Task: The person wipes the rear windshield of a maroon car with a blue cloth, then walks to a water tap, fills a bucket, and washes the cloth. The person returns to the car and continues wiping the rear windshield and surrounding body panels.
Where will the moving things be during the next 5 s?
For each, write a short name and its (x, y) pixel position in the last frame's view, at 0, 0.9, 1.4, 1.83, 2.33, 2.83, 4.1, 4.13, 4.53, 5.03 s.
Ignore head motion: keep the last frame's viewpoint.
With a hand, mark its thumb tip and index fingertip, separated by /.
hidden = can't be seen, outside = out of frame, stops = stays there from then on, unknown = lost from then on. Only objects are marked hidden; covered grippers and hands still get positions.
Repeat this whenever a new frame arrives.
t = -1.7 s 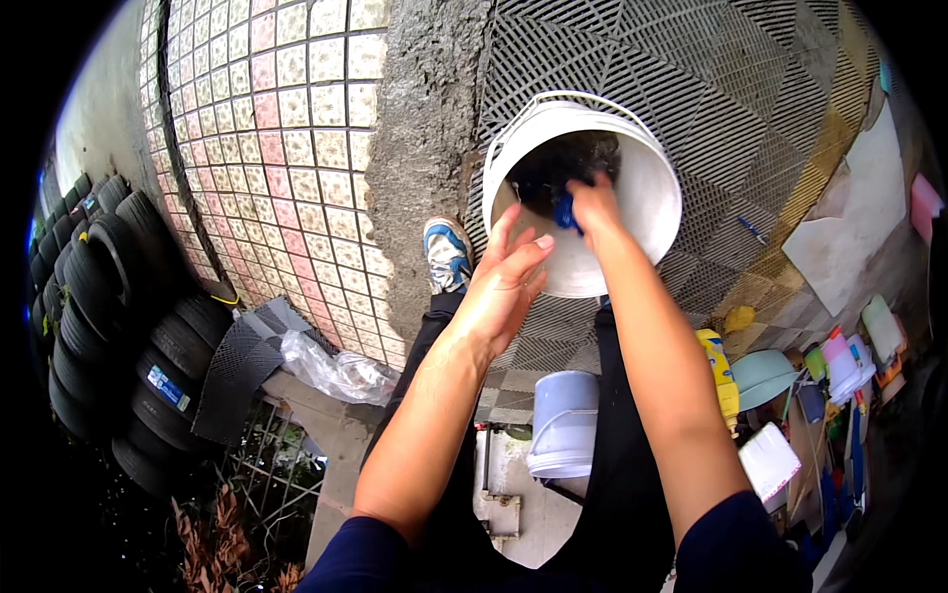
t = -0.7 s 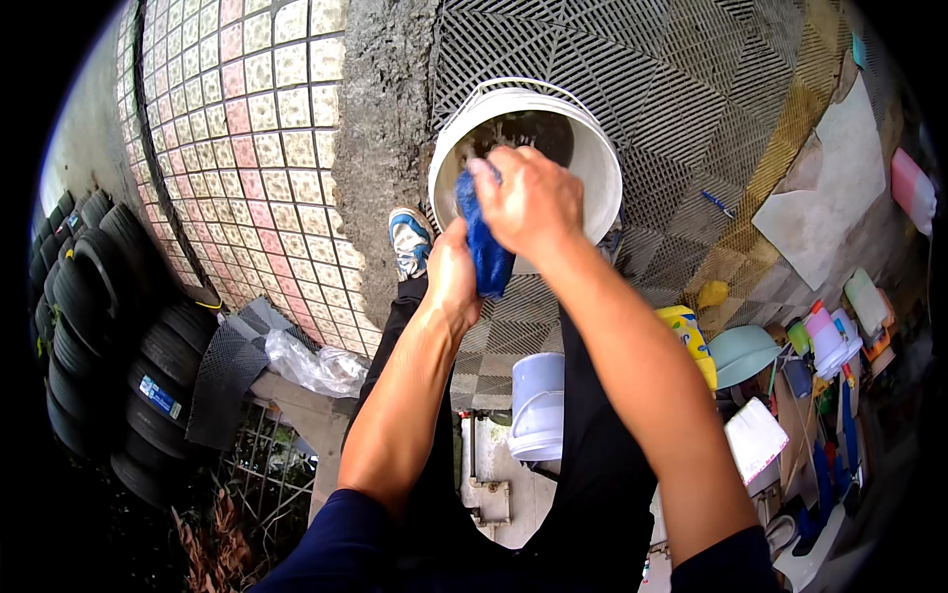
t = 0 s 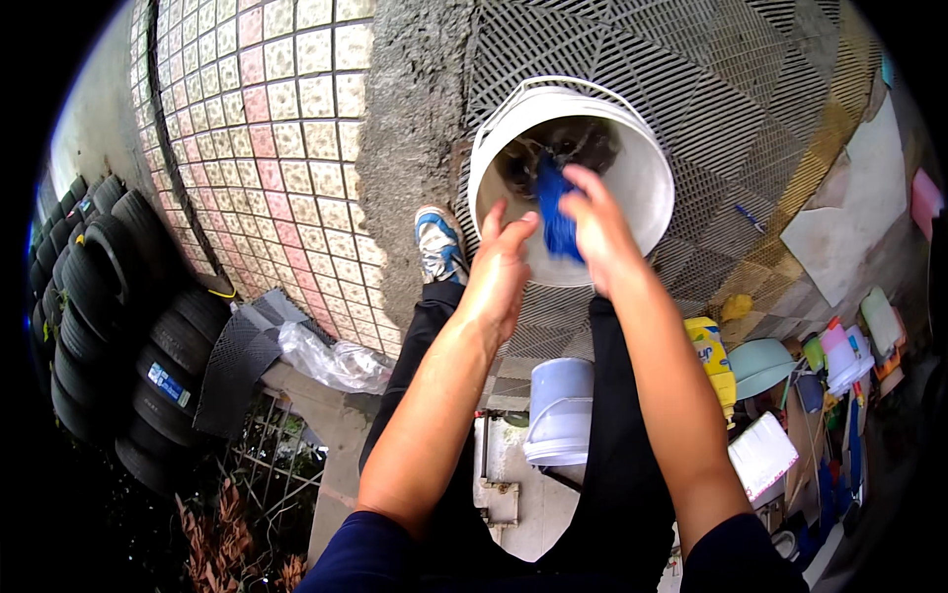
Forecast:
blue cloth: (557, 211) (549, 243) (571, 206) (608, 311) (586, 273) (547, 361) (500, 329) (491, 345) (544, 371) (523, 239)
left hand: (531, 213)/(508, 203) (531, 222)/(560, 219) (552, 269)/(537, 185) (591, 308)/(577, 272) (598, 311)/(589, 241) (475, 342)/(627, 274) (464, 196)/(573, 215) (458, 212)/(591, 205) (581, 266)/(580, 259) (580, 228)/(566, 237)
right hand: (567, 198)/(570, 172) (550, 158)/(559, 171) (556, 181)/(579, 164) (616, 384)/(644, 272) (578, 345)/(568, 273) (633, 408)/(477, 422) (568, 325)/(493, 373) (563, 330)/(481, 391) (615, 436)/(525, 403) (520, 279)/(541, 257)

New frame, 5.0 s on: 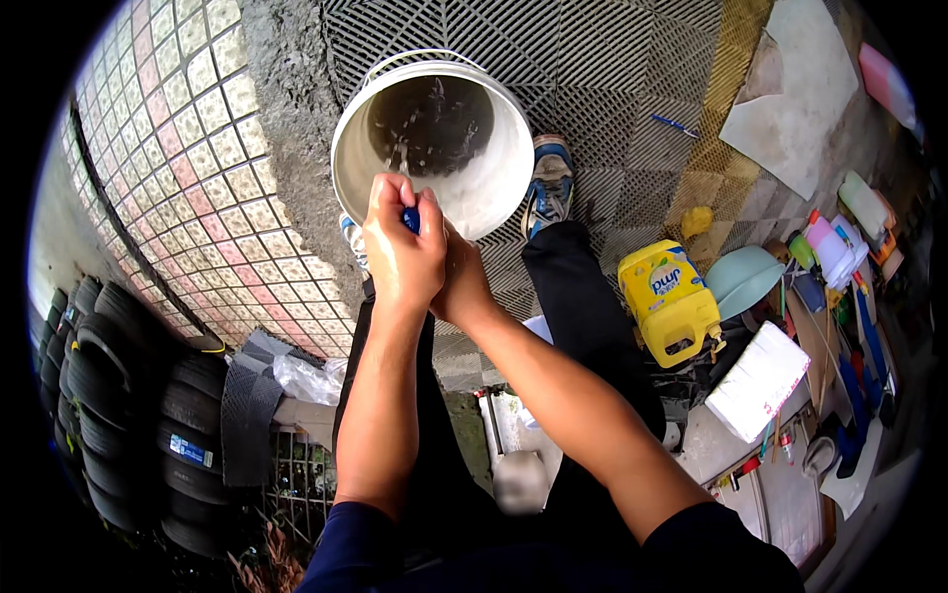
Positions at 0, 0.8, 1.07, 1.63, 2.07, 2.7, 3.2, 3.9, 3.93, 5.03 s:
blue cloth: (412, 219) (432, 257) (378, 275) (380, 275) (415, 271) (365, 372) (323, 509) (488, 592) stops
white plastic bucket: (432, 151) (432, 151) (453, 143) (493, 89) (677, 71) (931, 360) (341, 488) (379, 540) (376, 539) (475, 522)
orange tap handle: hidden hidden hidden hidden hidden hidden hidden outside outside (482, 586)
left hand: (423, 192)/(409, 205) (375, 238)/(370, 234) (291, 265)/(332, 249) (290, 274)/(330, 258) (325, 259)/(367, 251) (335, 394)/(337, 388) (314, 523)/(304, 503) (477, 590)/outside (484, 587)/outside (471, 558)/(476, 556)
right hand: (403, 256)/(420, 230) (404, 320)/(417, 255) (522, 186)/(539, 162) (560, 88)/(572, 96) (659, 47)/(700, 69) (882, 271)/(905, 285) (464, 587)/outside (397, 588)/(393, 584) (396, 586)/(393, 583) (468, 545)/(464, 544)

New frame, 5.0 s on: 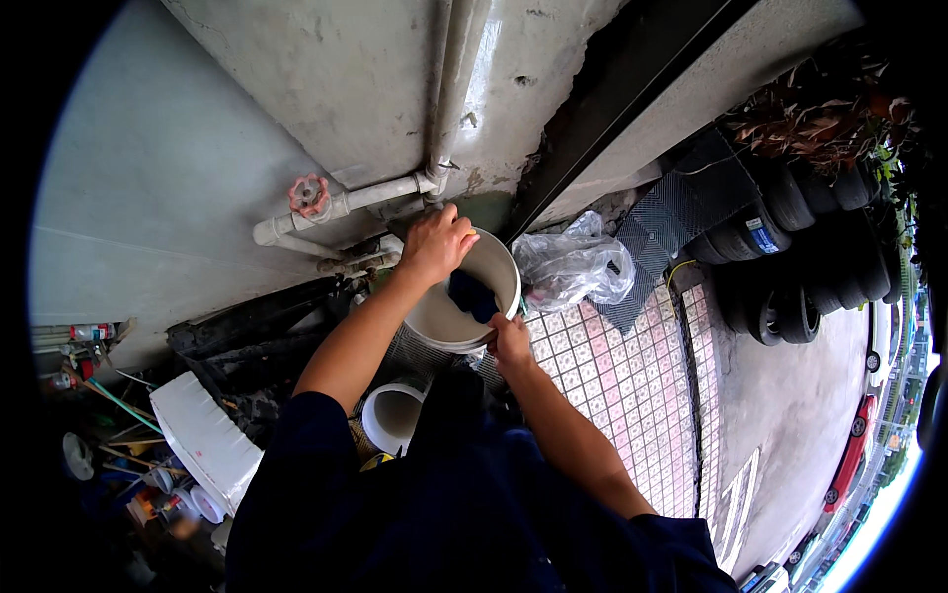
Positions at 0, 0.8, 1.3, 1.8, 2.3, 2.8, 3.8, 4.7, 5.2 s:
white plastic bucket: (462, 294) (461, 295) (459, 295) (451, 302) (454, 306) (460, 308) (449, 314) stops
left hand: (477, 238)/(462, 234) (473, 222)/(458, 224) (474, 222)/(459, 224) (474, 222)/(460, 223) (474, 220)/(459, 222) (472, 219)/(456, 220) stops
right hand: (491, 319)/(499, 322) (484, 323)/(490, 326) (480, 324)/(488, 324) (472, 329)/(483, 330) (469, 329)/(477, 331) (466, 327)/(472, 335) (449, 325)/(464, 330) (448, 327)/(453, 335) (446, 325)/(451, 334)

